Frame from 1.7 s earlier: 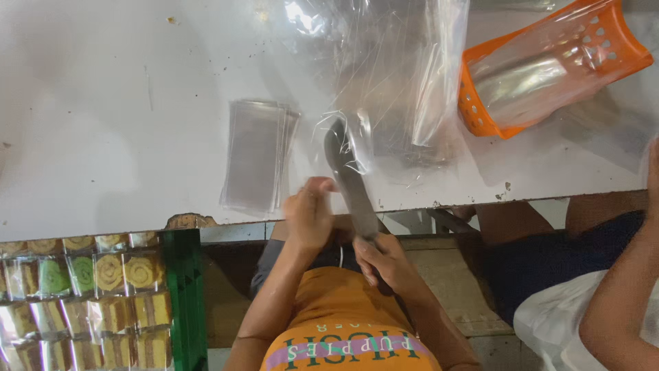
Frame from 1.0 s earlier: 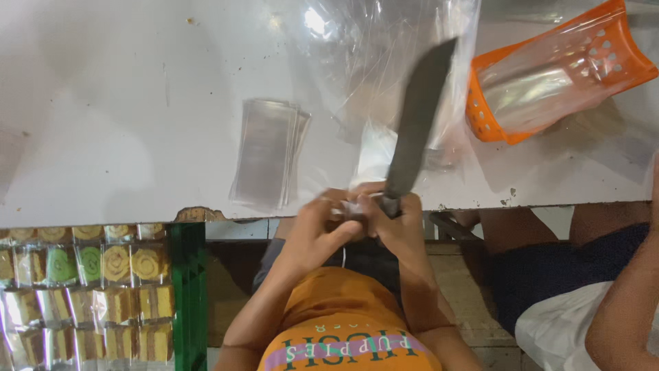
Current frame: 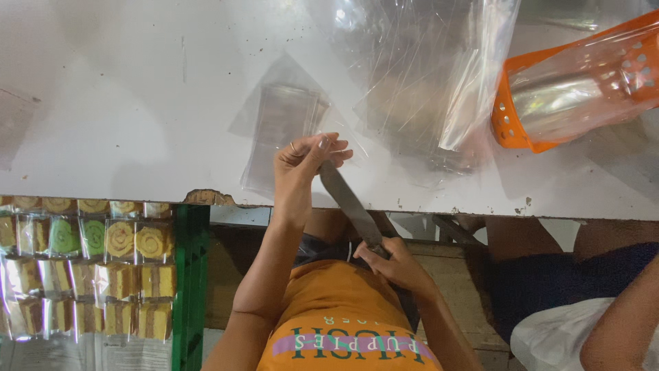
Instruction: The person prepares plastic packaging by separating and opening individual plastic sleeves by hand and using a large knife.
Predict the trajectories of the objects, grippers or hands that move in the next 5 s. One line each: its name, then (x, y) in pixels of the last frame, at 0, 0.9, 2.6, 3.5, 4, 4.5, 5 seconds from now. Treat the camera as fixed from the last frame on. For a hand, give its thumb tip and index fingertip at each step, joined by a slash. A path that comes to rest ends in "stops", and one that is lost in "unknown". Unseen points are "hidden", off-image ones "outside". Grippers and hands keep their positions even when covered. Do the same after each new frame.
large knife: (355, 211) (374, 191) (465, 195) (435, 176) (393, 227) (408, 229) (402, 221)
clear plastic sleeve: (299, 129) (346, 162) (186, 138) (337, 188) (335, 202) (331, 204) (339, 233)
left hand: (329, 139)/(335, 138) (354, 177)/(354, 188) (180, 153)/(197, 162) (336, 188)/(308, 194) (349, 202)/(319, 200) (337, 189)/(309, 192) (352, 246)/(320, 228)
right hand: (359, 246)/(365, 266) (360, 232)/(369, 269) (436, 236)/(436, 256) (415, 225)/(408, 236) (410, 261)/(397, 260) (419, 265)/(414, 274) (421, 257)/(417, 270)

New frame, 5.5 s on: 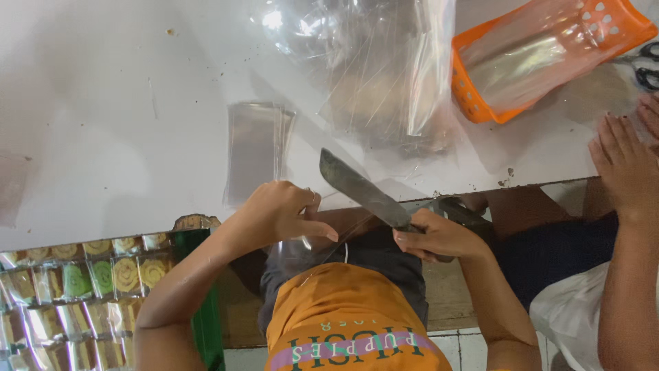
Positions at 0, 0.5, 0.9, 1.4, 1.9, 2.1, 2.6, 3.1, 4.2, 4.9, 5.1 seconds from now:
large knife: (375, 200) (457, 143) (462, 140) (461, 145) (393, 159) (357, 164) (360, 193) (360, 220) (352, 188) (348, 185) (344, 187)
clear plastic sleeve: (321, 218) (317, 54) (312, 11) hidden hidden hidden hidden hidden hidden hidden hidden
clear plastic sleeve: hidden hidden hidden (244, 159) (260, 180) (278, 166) (290, 151) (266, 120) (323, 164) (325, 171) (322, 172)
left hand: (336, 238)/(304, 222) (326, 70)/(320, 90) (374, 20)/(363, 23) (246, 151)/(234, 136) (247, 175)/(258, 172) (268, 178)/(296, 164) (299, 161)/(292, 167) (275, 125)/(276, 121) (344, 172)/(339, 167) (310, 163)/(328, 167) (297, 153)/(317, 163)
right hand: (396, 239)/(406, 259) (445, 187)/(440, 206) (437, 176)/(427, 196) (437, 183)/(427, 197) (373, 210)/(369, 209) (349, 213)/(341, 208) (357, 234)/(351, 230) (361, 255)/(362, 263) (351, 229)/(341, 243) (345, 226)/(346, 252) (344, 225)/(347, 252)

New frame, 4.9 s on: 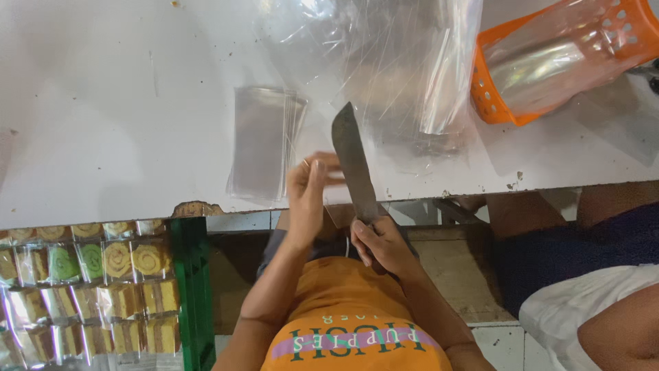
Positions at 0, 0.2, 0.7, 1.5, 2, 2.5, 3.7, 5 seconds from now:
large knife: (359, 180) (356, 183) (357, 183) (433, 143) (404, 139) (360, 211) (378, 167) (354, 178)
clear plastic sleeve: (342, 165) (337, 166) (347, 181) (379, 186) (371, 179) (298, 110) (351, 159) (329, 152)
left hand: (328, 156)/(345, 161) (313, 144)/(332, 157) (322, 161)/(339, 166) (355, 199)/(357, 184) (377, 216)/(372, 181) (311, 118)/(281, 93) (353, 170)/(357, 154) (351, 171)/(333, 181)
right hand: (354, 223)/(354, 248) (353, 222)/(354, 249) (358, 223)/(355, 247) (388, 214)/(385, 196) (384, 201)/(371, 210) (368, 247)/(368, 265) (368, 207)/(370, 233) (358, 221)/(374, 257)

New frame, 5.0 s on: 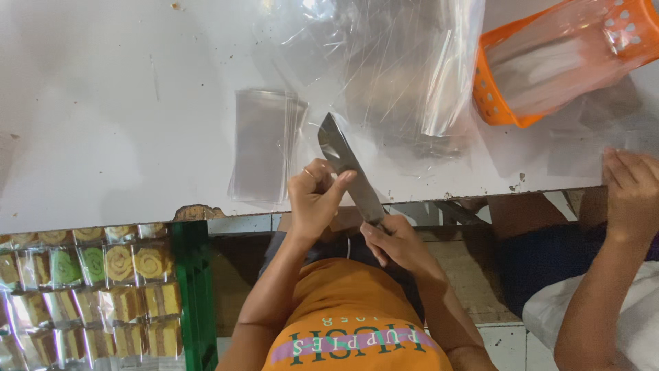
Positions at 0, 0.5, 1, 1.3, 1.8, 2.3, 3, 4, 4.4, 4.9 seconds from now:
large knife: (354, 180) (382, 206) (369, 228) (369, 214) (386, 206) (379, 198) (518, 142) (526, 148) (470, 114) (460, 36)
clear plastic sleeve: (329, 155) (308, 187) (311, 188) (335, 203) (341, 228) (358, 205) (456, 80) hidden hidden hidden
left hand: (351, 173)/(334, 184) (315, 171)/(297, 178) (327, 186)/(314, 182) (350, 207)/(334, 196) (356, 237)/(342, 234) (371, 217)/(343, 218) (470, 51)/(456, 66) outside (346, 19)/outside (387, 65)/(327, 6)
right hand: (359, 224)/(375, 260) (385, 244)/(403, 275) (390, 261)/(400, 276) (389, 247)/(386, 259) (408, 234)/(414, 252) (402, 232)/(393, 245) (484, 181)/(469, 198) (481, 187)/(464, 194) (435, 168)/(433, 161) (417, 95)/(438, 102)

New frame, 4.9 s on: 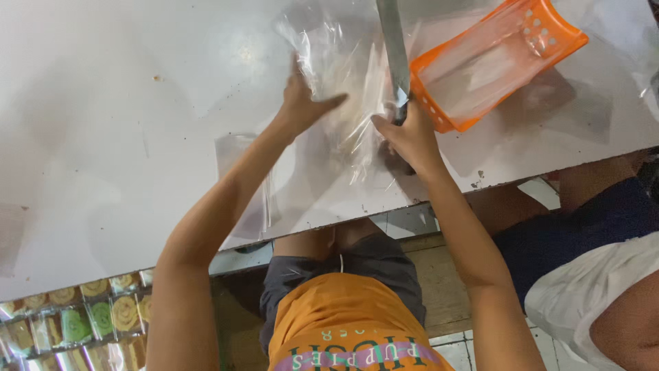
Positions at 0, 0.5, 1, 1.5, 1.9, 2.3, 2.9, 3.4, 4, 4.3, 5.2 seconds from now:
large knife: (397, 67) (418, 62) (415, 61) (437, 71) (469, 71) (499, 83) (492, 117) (484, 120) (361, 166) (346, 221) (345, 223)
clear plastic sleeve: hidden hidden hidden hidden hidden hidden hidden hidden (230, 178) (234, 153) (244, 145)
pile of opened clear plastic sheets: (348, 93) (365, 83) (354, 66) (361, 85) (351, 86) (351, 86) (350, 75) (347, 86) stops
left hand: (344, 98)/(287, 59) (352, 102)/(320, 80) (334, 80)/(308, 46) (331, 78)/(285, 51) (371, 234)/(373, 193) (317, 172)/(320, 175) (363, 84)/(335, 56) (279, 104)/(261, 74) (209, 185)/(213, 189) (238, 156)/(238, 168) (252, 151)/(221, 135)
right hand: (373, 119)/(392, 121) (395, 123)/(402, 105) (380, 115)/(392, 114) (393, 114)/(407, 93) (415, 108)/(416, 113) (438, 116)/(443, 96) (439, 145)/(442, 138) (434, 149)/(433, 142) (353, 212)/(342, 202) (357, 257)/(343, 250) (357, 260)/(345, 256)

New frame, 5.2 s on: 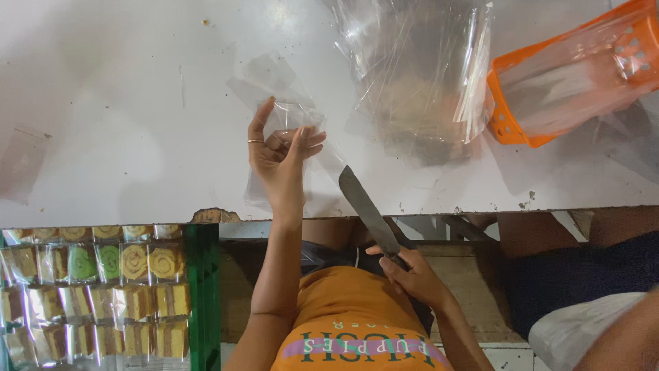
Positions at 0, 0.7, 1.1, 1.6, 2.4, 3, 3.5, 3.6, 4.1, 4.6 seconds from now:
large knife: (374, 220) (379, 196) (365, 196) (372, 189) (369, 195) (449, 140) (422, 163) (398, 189) (364, 213) (350, 195)
clear plastic sleeve: (293, 118) (360, 165) (350, 162) (358, 159) (355, 174) (390, 180) (309, 148) (287, 133) (317, 150) (306, 177)
left hand: (303, 127)/(271, 102) (366, 180)/(345, 150) (363, 170)/(360, 159) (358, 175)/(358, 168) (345, 171)/(350, 180) (332, 185)/(300, 152) (321, 161)/(327, 152) (305, 150)/(310, 146) (325, 162)/(329, 156) (319, 179)/(331, 179)
right hand: (381, 260)/(367, 253) (383, 241)/(368, 247) (368, 237)/(361, 254) (368, 231)/(370, 260) (369, 239)/(371, 266) (386, 190)/(382, 202) (385, 216)/(376, 230) (385, 239)/(372, 235) (369, 253)/(366, 263) (367, 239)/(356, 244)

